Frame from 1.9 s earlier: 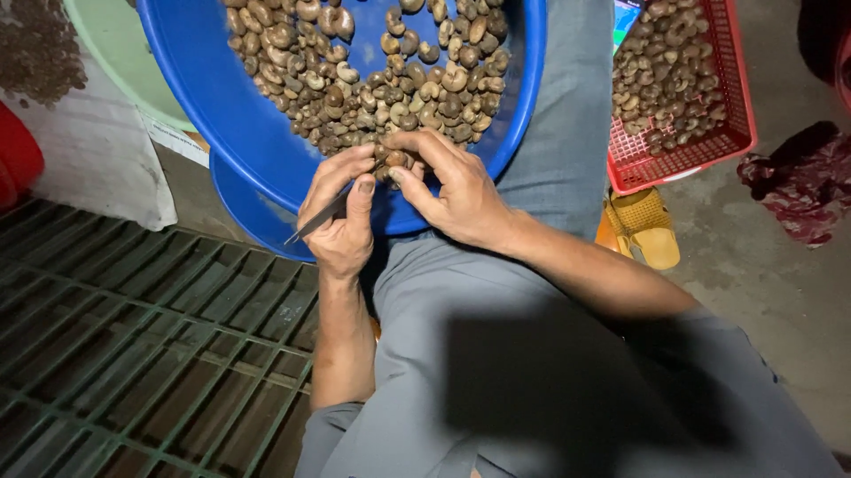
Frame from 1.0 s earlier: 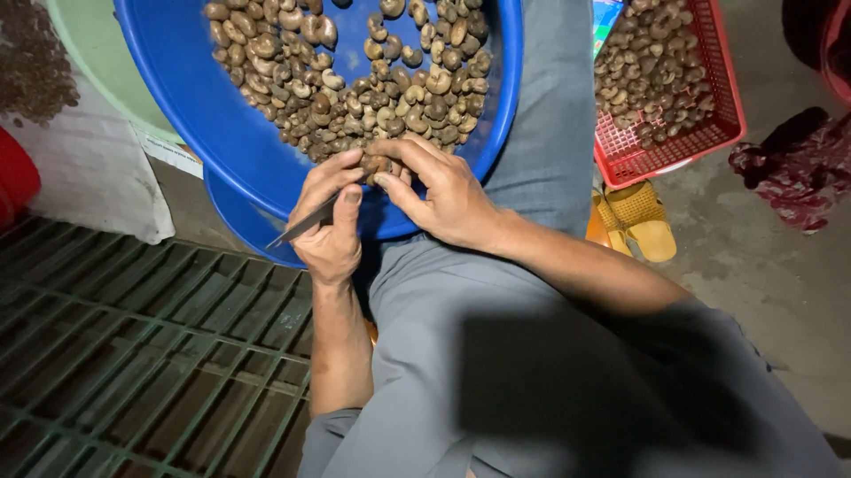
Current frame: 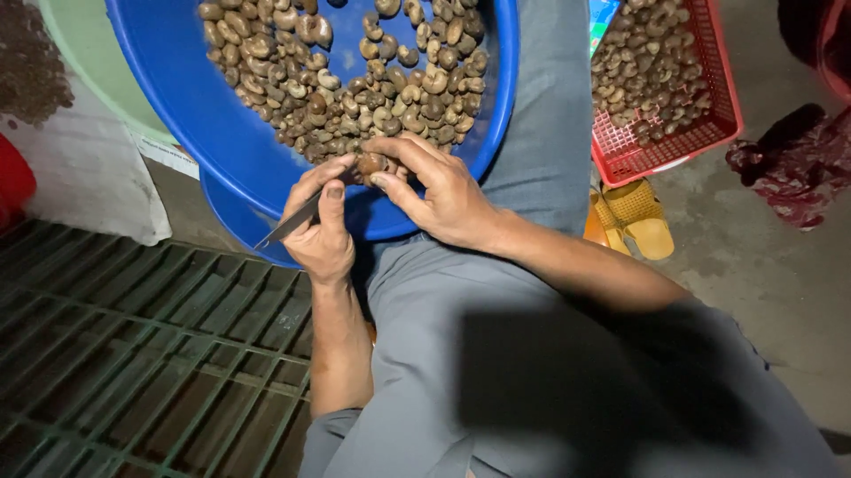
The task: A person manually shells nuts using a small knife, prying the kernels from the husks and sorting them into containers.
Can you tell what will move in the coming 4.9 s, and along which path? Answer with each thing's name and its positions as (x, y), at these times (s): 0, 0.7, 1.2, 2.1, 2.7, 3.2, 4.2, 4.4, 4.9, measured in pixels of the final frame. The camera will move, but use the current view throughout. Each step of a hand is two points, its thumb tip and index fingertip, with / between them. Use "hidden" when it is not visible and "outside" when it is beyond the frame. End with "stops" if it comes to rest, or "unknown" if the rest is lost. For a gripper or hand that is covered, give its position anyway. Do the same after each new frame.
left hand: (334, 180)/(336, 171) (345, 191)/(354, 181) (338, 188)/(347, 178) (341, 206)/(354, 197) (337, 207)/(350, 195) (338, 209)/(347, 196) (336, 201)/(345, 184) (330, 199)/(340, 182) (339, 207)/(347, 191)
right hand: (377, 174)/(366, 143) (370, 184)/(370, 159) (369, 192)/(371, 160) (368, 200)/(384, 165) (372, 201)/(386, 161) (371, 198)/(384, 160) (377, 182)/(372, 153) (377, 179)/(367, 151) (373, 193)/(373, 165)

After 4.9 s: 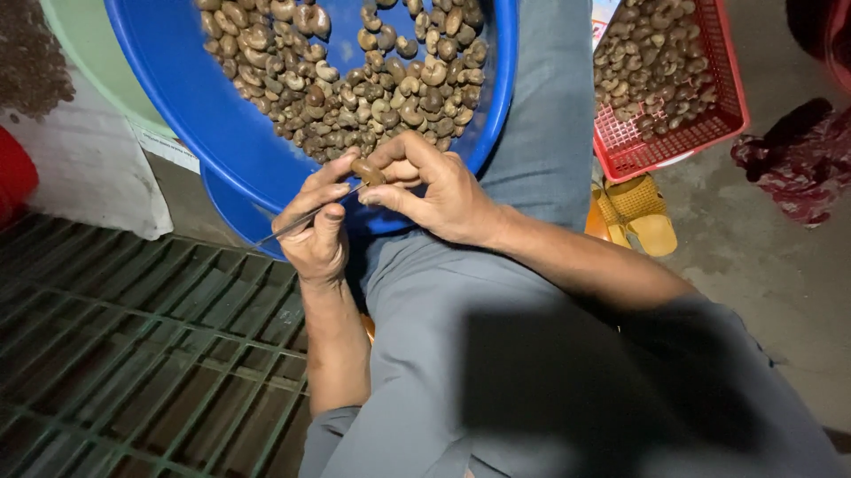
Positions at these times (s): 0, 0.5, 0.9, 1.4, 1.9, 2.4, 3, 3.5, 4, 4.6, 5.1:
left hand: (337, 206)/(345, 191) (330, 205)/(339, 193) (329, 200)/(339, 188) (334, 200)/(344, 187) (327, 195)/(338, 182) (329, 201)/(342, 187) (332, 203)/(343, 191) (325, 202)/(338, 191) (323, 195)/(335, 185) stops

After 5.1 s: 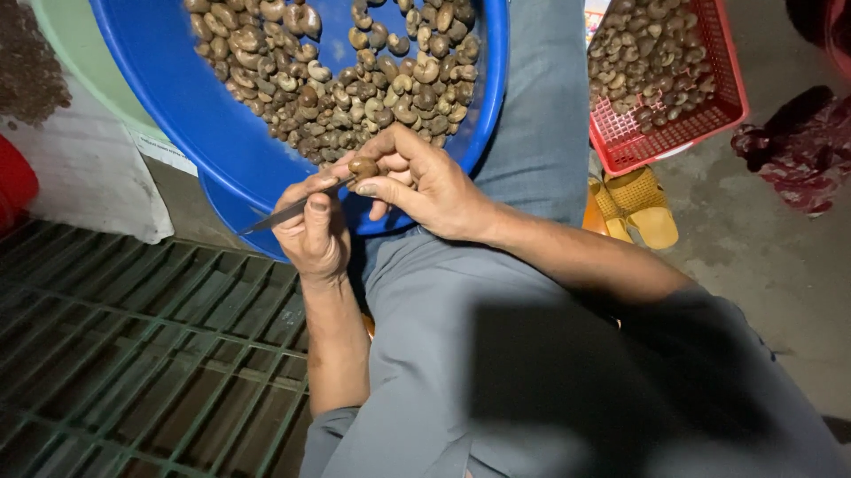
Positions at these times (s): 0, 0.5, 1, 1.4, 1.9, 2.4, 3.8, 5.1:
small metal knife: (291, 210) (296, 212) (295, 211) (296, 208) (295, 209) (298, 207) (298, 206) (275, 237)
left hand: (320, 195)/(332, 184) (327, 198)/(338, 189) (323, 197)/(335, 186) (319, 195)/(331, 185) (321, 193)/(332, 181) (323, 192)/(337, 182) (321, 190)/(332, 180) (302, 221)/(293, 207)
right hand: (363, 186)/(357, 155) (365, 186)/(359, 153) (367, 182)/(354, 151) (365, 185)/(357, 154) (366, 186)/(364, 160) (368, 183)/(362, 157) (370, 185)/(369, 161) (446, 134)/(393, 114)

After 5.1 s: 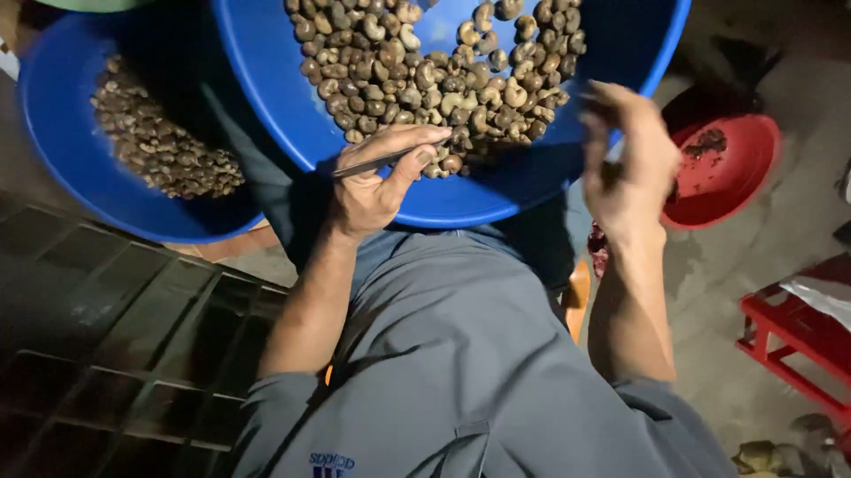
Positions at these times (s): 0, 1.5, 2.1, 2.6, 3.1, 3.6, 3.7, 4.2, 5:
small metal knife: (386, 159) (499, 301) (526, 292) (518, 293) stops
mottled cashew nut: hidden (558, 265) (561, 248) (557, 248) (559, 255) (569, 252) (571, 250) (574, 255) (568, 251)
left hand: (430, 153)/(437, 133) (547, 292)/(560, 271) (565, 284)/(579, 270) (558, 278)/(569, 263) (554, 284)/(566, 266) (557, 288)/(567, 267) (555, 287)/(568, 267) (559, 293)/(570, 273) (554, 285)/(566, 268)
right hand: (604, 124)/(599, 86) (564, 268)/(562, 229) (561, 236)/(550, 202) (560, 240)/(546, 204) (555, 256)/(554, 222) (555, 257)/(574, 229) (555, 256)/(568, 221) (552, 253)/(569, 228) (556, 250)/(563, 226)

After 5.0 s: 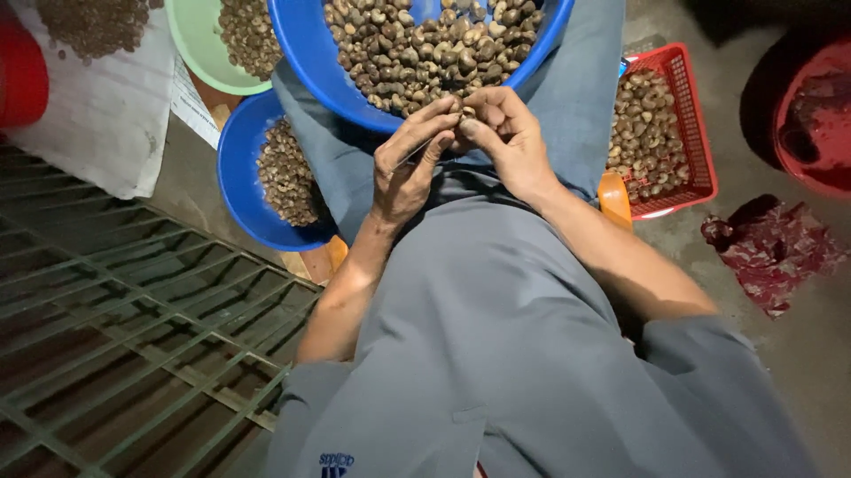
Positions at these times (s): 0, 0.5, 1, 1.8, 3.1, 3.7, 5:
small metal knife: (418, 149) (411, 147) (415, 147) (417, 148) (409, 143) (386, 133) (354, 114)
mottled cashew nut: (468, 114) (461, 117) (462, 115) (465, 119) (460, 120) (503, 82) hidden
left hand: (452, 140)/(456, 118) (446, 136)/(450, 115) (449, 133)/(459, 119) (452, 135)/(460, 121) (451, 128)/(458, 116) (416, 119)/(424, 106) (381, 97)/(385, 83)
right hand: (470, 127)/(469, 102) (468, 132)/(471, 104) (461, 134)/(462, 95) (462, 134)/(465, 97) (453, 137)/(454, 103) (491, 103)/(511, 67) (465, 56)/(468, 50)

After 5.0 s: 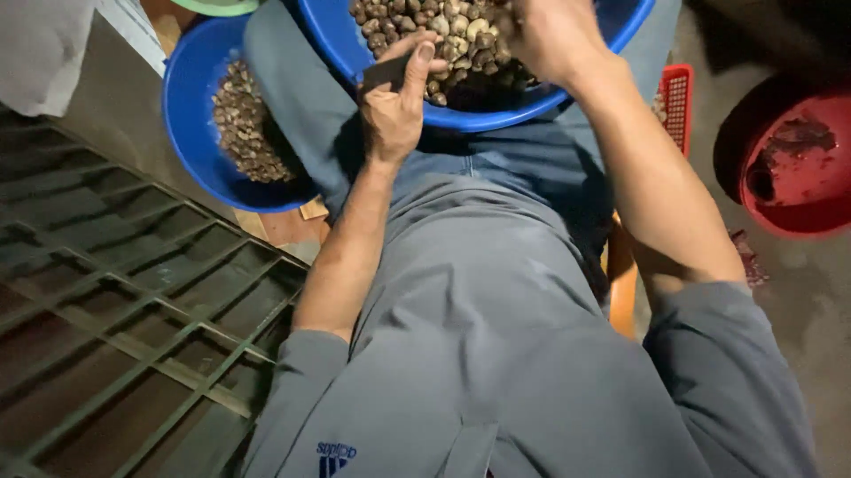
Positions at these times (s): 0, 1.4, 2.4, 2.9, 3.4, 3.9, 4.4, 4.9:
small metal knife: (391, 70) (443, 111) (459, 125) (457, 128) (457, 131) (454, 127) (458, 129) (460, 130)
pale cashew nut: hidden (515, 84) (515, 100) (515, 100) (520, 96) (521, 98) (522, 101) (515, 98)
left hand: (427, 54)/(432, 37) (498, 102)/(505, 83) (506, 123)/(514, 102) (501, 118)/(509, 96) (505, 124)/(513, 104) stops
right hand: (510, 17)/(514, 11) (520, 103)/(522, 69) (505, 119)/(517, 87) (504, 118)/(516, 88) (512, 113)/(520, 92) (511, 114)/(519, 91) (521, 109)/(518, 83) (513, 115)/(506, 78)

